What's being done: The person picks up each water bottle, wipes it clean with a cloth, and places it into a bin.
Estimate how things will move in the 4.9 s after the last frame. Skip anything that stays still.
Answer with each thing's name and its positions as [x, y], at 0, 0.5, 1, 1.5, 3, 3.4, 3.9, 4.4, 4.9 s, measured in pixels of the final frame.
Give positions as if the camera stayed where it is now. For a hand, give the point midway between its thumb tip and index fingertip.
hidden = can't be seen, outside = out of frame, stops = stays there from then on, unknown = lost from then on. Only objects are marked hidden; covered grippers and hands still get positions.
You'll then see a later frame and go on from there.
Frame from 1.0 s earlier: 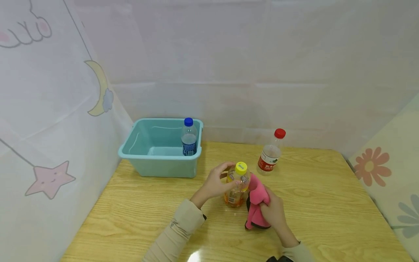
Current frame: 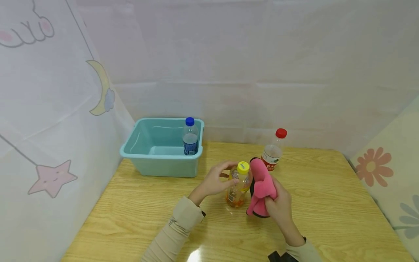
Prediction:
pink cloth with black trim: [261, 188] [257, 186] [254, 191] [251, 200] [254, 207] [260, 200] [262, 193] [261, 187] [256, 186]
right hand: [272, 185] [266, 183] [263, 187] [259, 191] [261, 196] [269, 193] [273, 188] [273, 185] [265, 183]

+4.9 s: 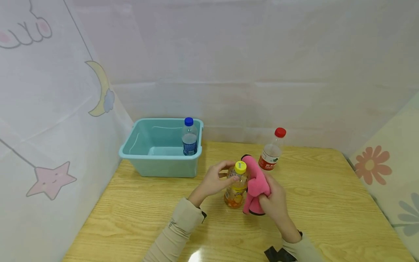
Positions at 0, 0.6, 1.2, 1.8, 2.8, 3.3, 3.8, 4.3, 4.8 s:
pink cloth with black trim: [256, 186] [252, 187] [251, 191] [248, 202] [252, 207] [257, 198] [259, 192] [259, 185] [256, 184]
right hand: [265, 182] [261, 182] [261, 186] [256, 193] [259, 195] [267, 192] [270, 188] [269, 183] [265, 179]

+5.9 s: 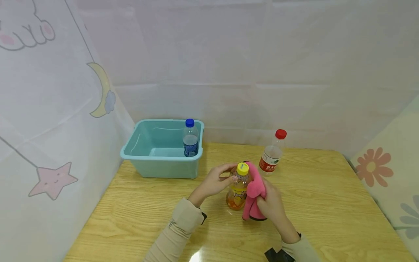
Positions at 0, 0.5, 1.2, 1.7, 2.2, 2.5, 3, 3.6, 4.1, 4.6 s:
pink cloth with black trim: [255, 191] [252, 200] [250, 208] [251, 209] [251, 210] [251, 210] [251, 210] [251, 210] [252, 209] [256, 204]
right hand: [263, 188] [260, 190] [256, 198] [255, 199] [255, 199] [255, 198] [255, 200] [255, 199] [258, 197] [265, 193]

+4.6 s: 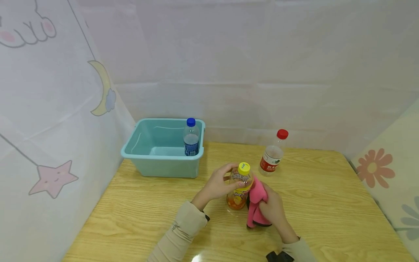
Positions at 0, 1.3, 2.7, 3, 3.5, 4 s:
pink cloth with black trim: [257, 204] [258, 190] [254, 199] [253, 204] [252, 209] [254, 209]
right hand: [266, 193] [266, 183] [261, 190] [259, 194] stops

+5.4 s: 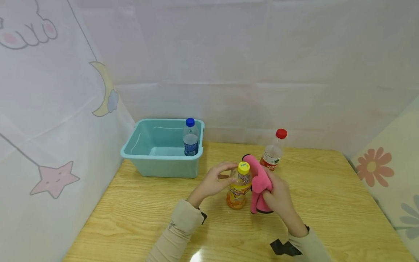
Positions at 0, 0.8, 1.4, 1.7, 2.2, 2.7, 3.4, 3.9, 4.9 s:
pink cloth with black trim: [260, 185] [254, 185] [253, 189] [252, 195] [249, 205] [249, 207] [251, 210] [254, 206] [257, 184]
right hand: [269, 178] [263, 182] [263, 186] [261, 190] [256, 195] [255, 196] [256, 200] [262, 196] [266, 181]

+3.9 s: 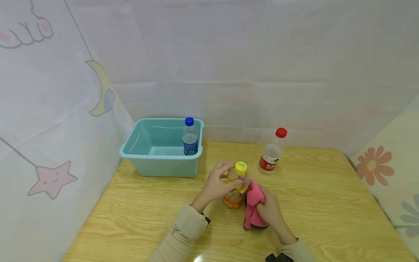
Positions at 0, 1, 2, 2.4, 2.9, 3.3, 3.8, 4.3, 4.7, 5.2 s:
yellow-capped bottle with orange label: [236, 187] [237, 187] [236, 187] [237, 187] [237, 187] [238, 188] [230, 187] [227, 188] [217, 188] [204, 191]
pink cloth with black trim: [254, 205] [256, 184] [252, 192] [249, 201] [249, 206] [262, 203] [284, 208] [284, 213] stops
left hand: [244, 174] [243, 173] [243, 173] [243, 173] [243, 173] [242, 175] [235, 175] [230, 176] [220, 177] [205, 181]
right hand: [261, 195] [265, 180] [259, 187] [256, 193] [255, 196] [270, 195] [291, 201] [278, 213] [271, 217] [245, 184]

